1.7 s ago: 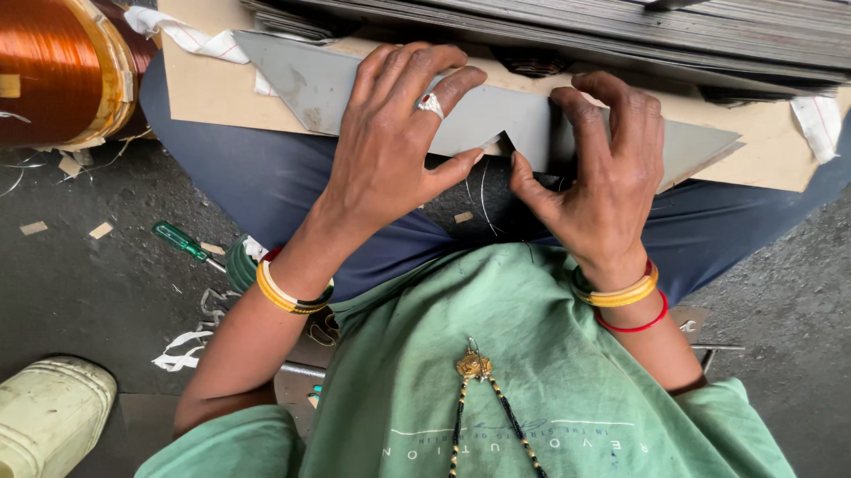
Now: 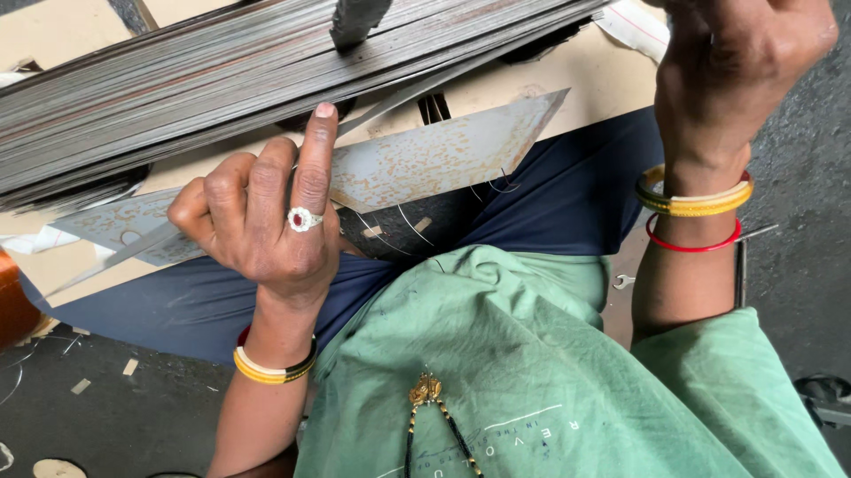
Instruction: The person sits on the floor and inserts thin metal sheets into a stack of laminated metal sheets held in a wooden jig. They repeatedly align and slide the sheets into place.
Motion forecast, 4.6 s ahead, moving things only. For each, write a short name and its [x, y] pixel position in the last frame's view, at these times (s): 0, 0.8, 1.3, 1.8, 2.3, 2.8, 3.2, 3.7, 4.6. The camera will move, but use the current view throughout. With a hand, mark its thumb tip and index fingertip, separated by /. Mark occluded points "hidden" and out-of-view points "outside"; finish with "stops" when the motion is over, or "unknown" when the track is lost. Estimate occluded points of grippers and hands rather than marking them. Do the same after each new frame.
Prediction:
plain grey notched metal sheet: [356, 119] [330, 95] [329, 96] [320, 95] [317, 94] hidden hidden hidden hidden
rust-speckled notched metal sheet: [348, 173] [348, 173] [348, 173] [348, 173] [348, 173] [338, 147] [339, 143] [342, 147] [352, 149]
left hand: [314, 136]/[319, 102] [239, 114]/[238, 117] [239, 126]/[238, 119] [179, 143]/[169, 138] [183, 135]/[177, 139] [336, 201]/[280, 138] [304, 203]/[259, 145] [332, 218]/[269, 138] [332, 203]/[279, 150]
right hand: outside/[692, 3] [647, 22]/outside [602, 21]/outside [569, 3]/[561, 22] [558, 18]/[541, 17] [367, 177]/[359, 122] [392, 188]/[356, 115] [394, 200]/[358, 120] [385, 198]/[360, 117]

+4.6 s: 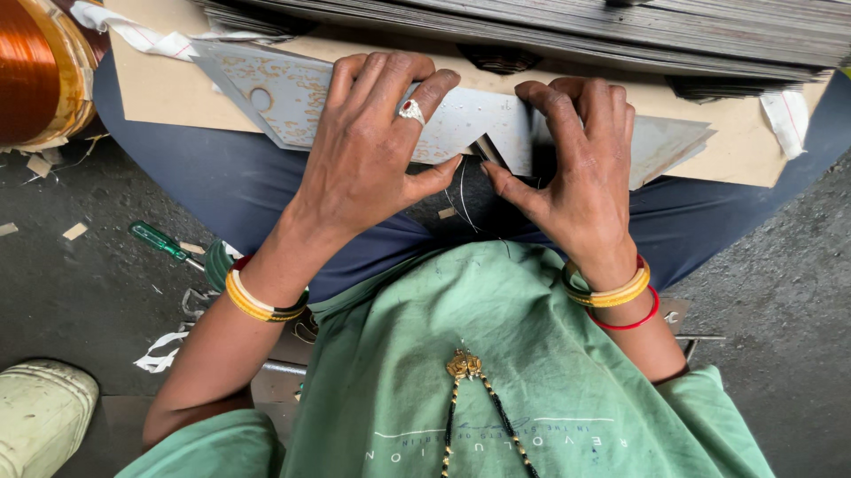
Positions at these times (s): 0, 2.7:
rust-speckled notched metal sheet: [476, 116] [384, 24]
left hand: [450, 157]/[444, 83] [174, 15]/[168, 29]
right hand: [494, 175]/[527, 90] [571, 127]/[577, 96]

